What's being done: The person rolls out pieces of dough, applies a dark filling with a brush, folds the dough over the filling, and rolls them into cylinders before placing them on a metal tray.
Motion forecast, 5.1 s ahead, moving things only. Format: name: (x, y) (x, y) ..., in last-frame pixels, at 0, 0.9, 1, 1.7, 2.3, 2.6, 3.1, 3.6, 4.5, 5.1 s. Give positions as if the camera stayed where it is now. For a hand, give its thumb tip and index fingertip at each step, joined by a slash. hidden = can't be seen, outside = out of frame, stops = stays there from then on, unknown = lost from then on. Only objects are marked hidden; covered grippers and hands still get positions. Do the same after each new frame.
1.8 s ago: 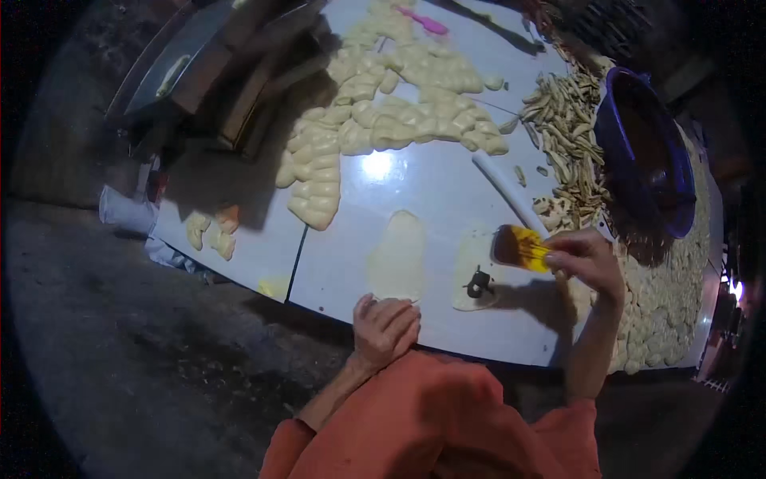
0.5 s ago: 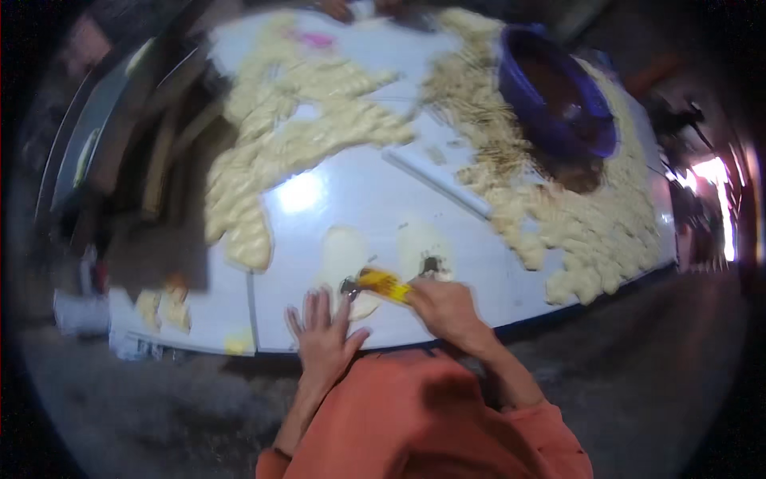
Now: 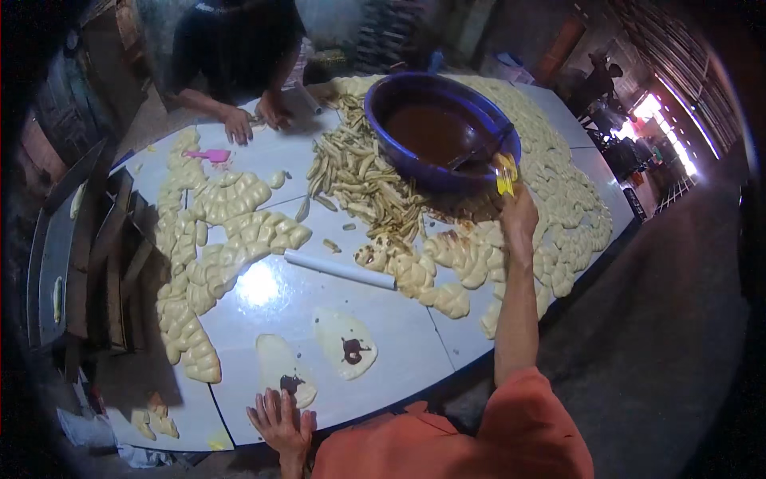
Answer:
yellow plastic scoop: (505, 175) (431, 144) (423, 142) (493, 177) (474, 218) (443, 219) (469, 226) (495, 234) stops
banana slice: hidden hidden hidden hidden hidden hidden hidden (439, 216) (369, 335) (355, 356)
left hand: (307, 410)/(283, 390) (304, 417)/(281, 399) (303, 417)/(280, 399) (294, 419)/(276, 400) (304, 422)/(285, 405) (302, 421)/(281, 403) (299, 423)/(278, 404) (298, 420)/(278, 401) (327, 400)/(318, 389) (353, 379)/(347, 372)
right hand: (503, 192)/(509, 184) (473, 142)/(462, 134) (462, 138)/(453, 131) (519, 186)/(515, 179) (477, 233)/(484, 221) (460, 222)/(464, 216) (481, 218)/(488, 208) (444, 224)/(445, 218) (382, 330)/(376, 320) (378, 354)/(369, 348)

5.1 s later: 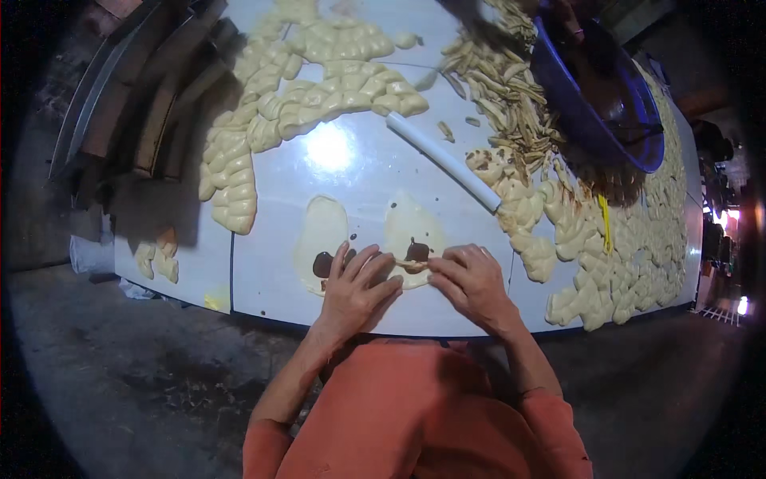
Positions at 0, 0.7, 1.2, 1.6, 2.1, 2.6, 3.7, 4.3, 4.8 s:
wide flattened dough piece: (413, 245) (415, 241) (412, 239) (413, 239) (410, 239) (411, 234) (413, 222) (411, 214) (410, 211)
left hand: (396, 289)/(395, 279) (378, 262)/(382, 244) (390, 254)/(384, 245) (390, 252)/(385, 243) (410, 263)/(395, 209) (390, 253)/(392, 245) (387, 241)/(392, 229) (388, 228)/(392, 213) (389, 222)/(396, 204)
right hand: (438, 275)/(434, 264) (447, 255)/(445, 245) (439, 247)/(447, 244) (437, 249)/(442, 243) (418, 268)/(420, 215) (439, 252)/(442, 242) (442, 235)/(443, 224) (435, 228)/(434, 206) (432, 222)/(426, 206)

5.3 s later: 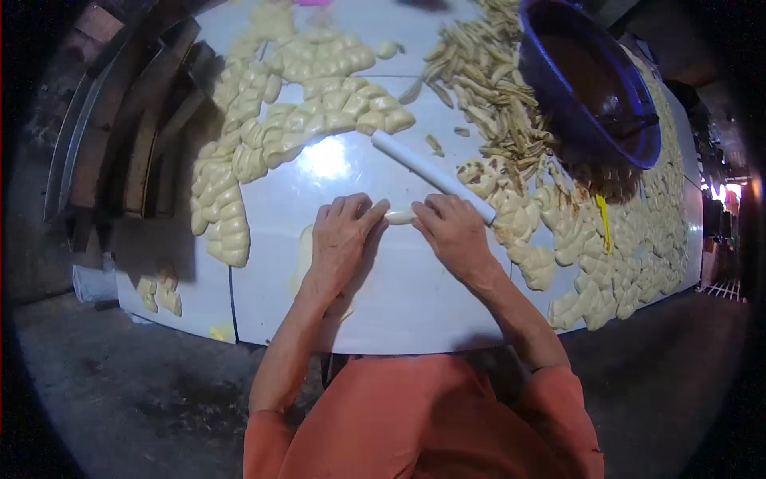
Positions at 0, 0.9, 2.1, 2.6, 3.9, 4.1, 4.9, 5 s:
wide flattened dough piece: (400, 216) (440, 279) stops
long flattened dough piece: (305, 251) (305, 251) (305, 251) (315, 273) (315, 263) (318, 259) (320, 255) (322, 266)
left hand: (383, 223)/(386, 204) (375, 297)/(382, 278) (316, 320)/(315, 311) (313, 311)/(311, 305) (308, 295)/(306, 282) (302, 283)/(301, 271) (318, 280)/(312, 242) (330, 281)/(319, 232)
right hand: (419, 222)/(417, 206) (507, 186)/(514, 176) (353, 302)/(346, 290) (358, 308)/(358, 299) (351, 290)/(346, 276) (352, 276)/(359, 270) (342, 285)/(339, 236) (333, 287)/(333, 232)

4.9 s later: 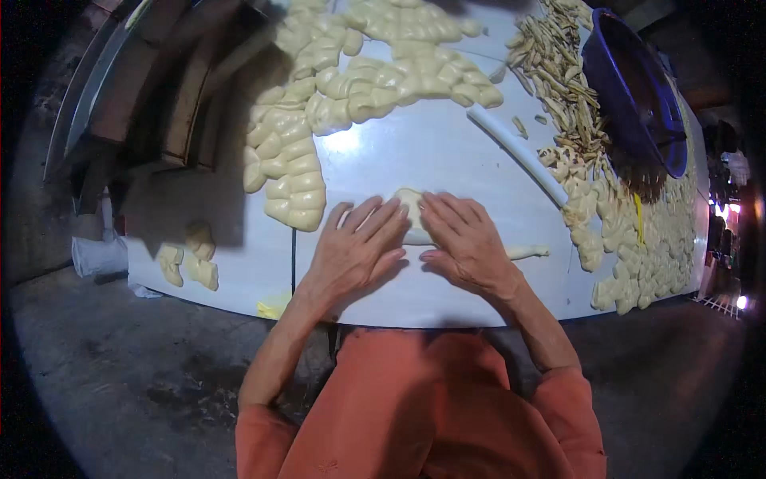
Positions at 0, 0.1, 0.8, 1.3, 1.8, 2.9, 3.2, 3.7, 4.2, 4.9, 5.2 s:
wide flattened dough piece: (525, 253) (525, 253) (525, 253) (525, 253) (525, 253) (525, 253) (525, 253) (513, 248) (511, 242) (505, 235) (297, 132)
long flattened dough piece: (412, 222) (409, 233) (411, 215) (406, 208) (408, 199) (513, 222) (519, 229) (510, 232) (511, 230) (505, 222) (288, 113)
left hand: (398, 249)/(396, 208) (408, 250)/(401, 197) (387, 239)/(392, 222) (383, 228)/(386, 209) (389, 214)/(393, 193) (482, 228)/(488, 215) (490, 233)/(496, 225) (488, 255)/(490, 245) (488, 241)/(493, 220) (476, 236)/(468, 229) (217, 184)/(203, 166)
right hand: (422, 255)/(425, 203) (412, 257)/(415, 199) (434, 237)/(431, 217) (435, 228)/(427, 203) (435, 217)/(425, 193) (530, 225)/(527, 213) (539, 235)/(535, 220) (529, 251)/(533, 237) (528, 244)/(532, 224) (525, 227)/(530, 219) (331, 95)/(317, 69)

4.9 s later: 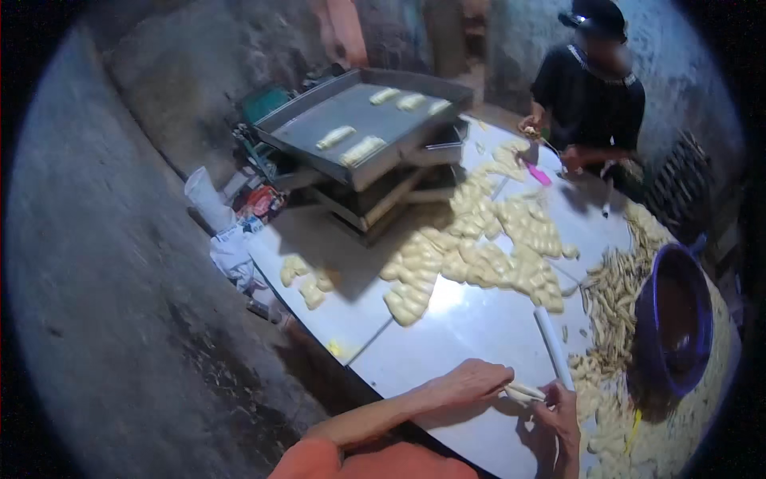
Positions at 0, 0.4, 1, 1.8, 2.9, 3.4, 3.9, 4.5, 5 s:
wide flattened dough piece: (519, 396) (431, 258) (325, 135) hidden hidden (314, 127) stops
long flattened dough piece: (524, 389) (441, 250) (325, 134) hidden hidden (313, 124) stops
brown-stained dough lump: (324, 280) (324, 280) (324, 280) (324, 280) (324, 280) (324, 280) (324, 280) (340, 278) (366, 286)
left hand: (501, 387)/(498, 381) (401, 260)/(399, 247) (305, 143)/(300, 139) (301, 137)/(305, 130) (273, 298)/(273, 281) (329, 328)/(328, 309) (313, 295)/(307, 285) (331, 282)/(334, 271) (351, 291)/(348, 278)
right hand: (536, 400)/(542, 394) (474, 259)/(475, 242) (352, 122)/(339, 112) (328, 102)/(321, 103) (460, 425)/(506, 403) (456, 420)/(498, 401) (357, 289)/(366, 278) (353, 283)/(353, 270) (387, 274)/(384, 270)

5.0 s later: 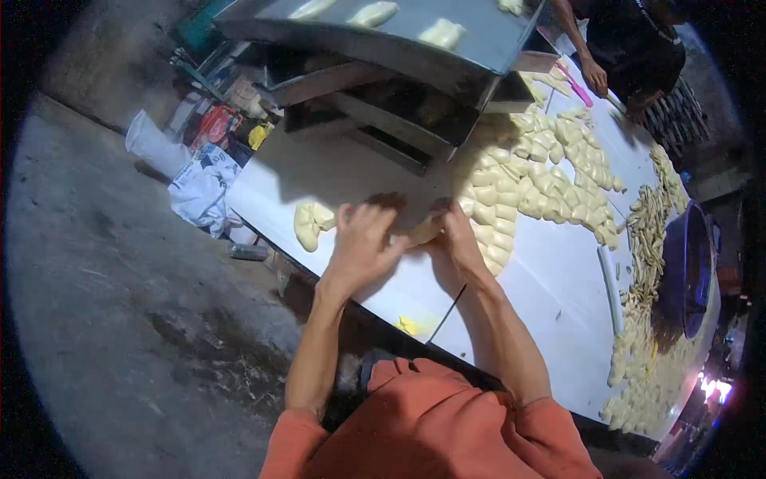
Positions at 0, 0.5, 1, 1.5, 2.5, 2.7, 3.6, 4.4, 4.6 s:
brown-stained dough lump: (424, 231) (438, 240) (446, 249) (535, 316) (526, 321) (527, 320) (537, 316) stops
white rolling pin: (610, 289) (610, 289) (610, 289) (610, 289) (610, 289) (610, 282) (535, 301) (521, 336) (510, 352)
left hand: (401, 238)/(390, 219) (409, 244)/(407, 236) (426, 256)/(427, 246) (439, 264)/(449, 223) (495, 357)/(515, 319) (511, 369)/(525, 332) (534, 268)/(536, 237) (510, 335)/(522, 301) (493, 364)/(505, 329)
right hand: (443, 209)/(429, 200) (443, 236)/(438, 228) (440, 255)/(438, 248) (529, 320)/(533, 305) (514, 353)/(530, 323) (598, 307)/(611, 293) (553, 278)/(569, 256) (522, 354)/(537, 328) (516, 365)/(529, 343)

